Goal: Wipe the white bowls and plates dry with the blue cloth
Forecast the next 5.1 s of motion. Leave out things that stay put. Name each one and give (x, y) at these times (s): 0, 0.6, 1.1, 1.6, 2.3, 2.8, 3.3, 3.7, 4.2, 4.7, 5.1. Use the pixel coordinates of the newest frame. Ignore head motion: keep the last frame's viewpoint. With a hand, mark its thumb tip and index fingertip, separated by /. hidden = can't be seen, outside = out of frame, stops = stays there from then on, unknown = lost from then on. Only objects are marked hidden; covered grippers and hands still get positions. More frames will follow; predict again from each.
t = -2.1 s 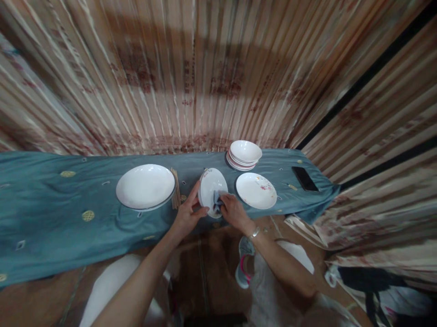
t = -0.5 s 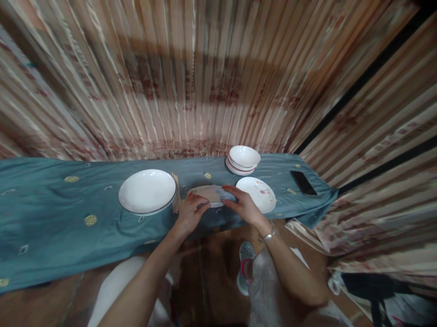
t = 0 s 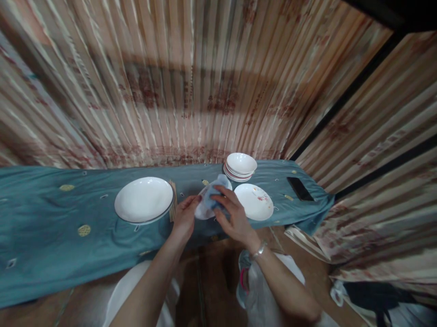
white plate with floral pattern: (213, 197) (210, 196) (203, 197) (203, 196) (200, 196) (199, 197) (197, 197) (202, 194) (204, 195) (202, 194) (200, 194)
blue cloth: (214, 194) (196, 199) (215, 185) (209, 185) (213, 186) (211, 194) (207, 197) (200, 189) (212, 183) (215, 199) (215, 202)
left hand: (203, 196)/(202, 199) (196, 197)/(193, 198) (193, 195)/(190, 198) (195, 197)/(194, 199) (191, 196)/(189, 199) (186, 195)/(187, 197) (185, 195)/(188, 195) (192, 196)/(190, 198) (196, 196)/(194, 199) unknown
right hand: (217, 207)/(210, 198) (198, 202)/(192, 187) (217, 185)/(215, 175) (207, 187)/(208, 174) (214, 187)/(213, 175) (209, 202)/(216, 187) (201, 213)/(204, 194) (194, 207)/(193, 189) (211, 183)/(209, 173) (217, 190)/(216, 184) (217, 202)/(219, 189)

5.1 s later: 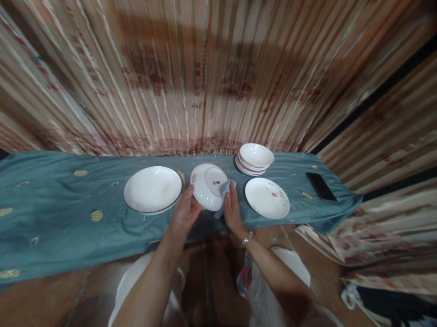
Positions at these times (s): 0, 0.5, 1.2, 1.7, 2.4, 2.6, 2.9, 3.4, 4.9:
white plate with floral pattern: (210, 187) (209, 188) (218, 187) (227, 190) (220, 192) (219, 191) (212, 192) (207, 188) (215, 192)
blue cloth: (225, 195) (216, 198) (216, 185) (227, 180) (235, 177) (233, 176) (228, 188) (223, 194) (228, 180)
left hand: (196, 181)/(197, 182) (199, 184)/(202, 184) (208, 187)/(212, 188) (227, 207)/(225, 204) (209, 198)/(208, 196) (208, 194)/(207, 195) (201, 192)/(200, 193) (194, 186)/(196, 183) (208, 193)/(205, 195)
right hand: (227, 196)/(230, 182) (210, 212)/(217, 190) (209, 196)/(217, 174) (225, 185)/(226, 170) (235, 170)/(229, 171) (233, 171)/(227, 169) (231, 177)/(225, 174) (227, 187)/(228, 178) (229, 180)/(228, 170)

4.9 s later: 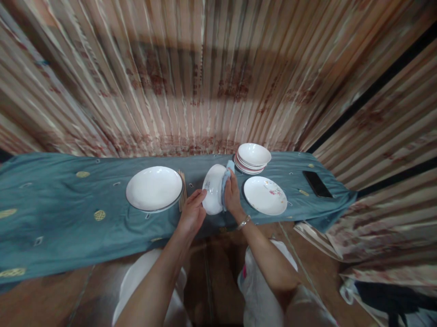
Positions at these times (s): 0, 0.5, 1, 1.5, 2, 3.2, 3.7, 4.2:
white plate with floral pattern: (215, 189) (211, 187) (209, 182) (220, 183) (224, 190) (261, 194) (270, 199) (265, 194)
blue cloth: (227, 178) (222, 192) (219, 200) (216, 211) (240, 213) (280, 226) (295, 232) (288, 226)
left hand: (208, 190)/(206, 192) (204, 187)/(202, 189) (205, 185)/(203, 189) (216, 191)/(215, 196) (229, 203)/(230, 208) (255, 210)/(246, 187) (254, 209)/(250, 195) (254, 208)/(247, 192)
right hand: (228, 178)/(227, 169) (223, 184)/(226, 178) unknown

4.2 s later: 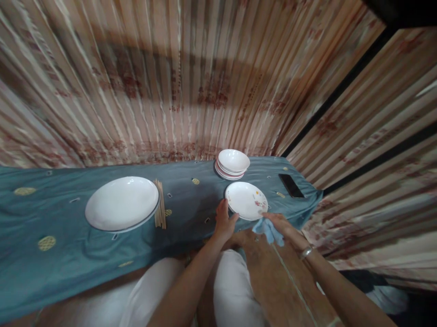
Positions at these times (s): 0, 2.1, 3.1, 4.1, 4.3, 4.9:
blue cloth: (268, 231) (166, 210) (195, 200) (199, 186) (195, 186) (179, 209)
plain white plate: (122, 203) (114, 204) hidden (193, 207) stops
left hand: (236, 215)/(229, 199) (106, 219)/(77, 199) unknown
right hand: (258, 212)/(264, 224) (163, 204)/(162, 196) (199, 204)/(198, 190) (194, 197)/(187, 192) (187, 199)/(180, 192) (178, 217)/(169, 216)

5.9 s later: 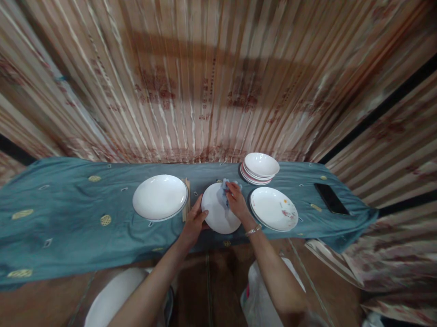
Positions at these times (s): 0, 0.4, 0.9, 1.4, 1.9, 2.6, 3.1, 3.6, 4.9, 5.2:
blue cloth: (230, 189) (219, 185) (208, 210) (217, 219) (229, 202) (218, 184) (208, 209) (220, 210) (225, 191) (226, 195)
left hand: (210, 210)/(202, 194) (209, 209)/(203, 193) (206, 204)/(200, 193) (204, 203)/(201, 192) (203, 201)/(200, 190) (203, 203)/(200, 191) (202, 203)/(199, 193) (204, 202)/(201, 191) (208, 205)/(203, 193) (207, 206)/(201, 193)
right hand: (227, 193)/(223, 183) (215, 195)/(211, 185) (208, 212)/(199, 214) (225, 233)/(215, 234) (232, 216)/(223, 213) (213, 199)/(207, 187) (212, 222)/(204, 221) (226, 223)/(217, 223) (224, 188)/(220, 181) (226, 190)/(223, 184)

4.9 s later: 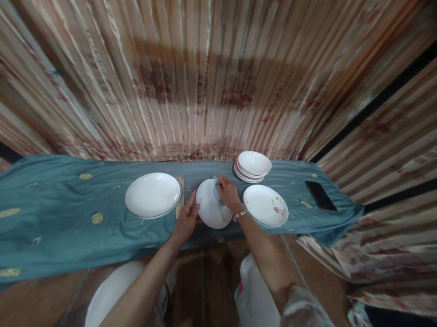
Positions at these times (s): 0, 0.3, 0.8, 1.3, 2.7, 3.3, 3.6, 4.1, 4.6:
blue cloth: (218, 189) (220, 192) (196, 185) (200, 208) (201, 203) (216, 207) (224, 199) (209, 196) (208, 207)
right hand: (218, 185)/(214, 179) (220, 187)/(217, 182) (196, 194)/(189, 186) (197, 221)/(192, 215) (203, 214)/(194, 210) (218, 218)/(211, 217) (221, 205)/(214, 199) (206, 205)/(200, 199) (207, 221)/(200, 214)

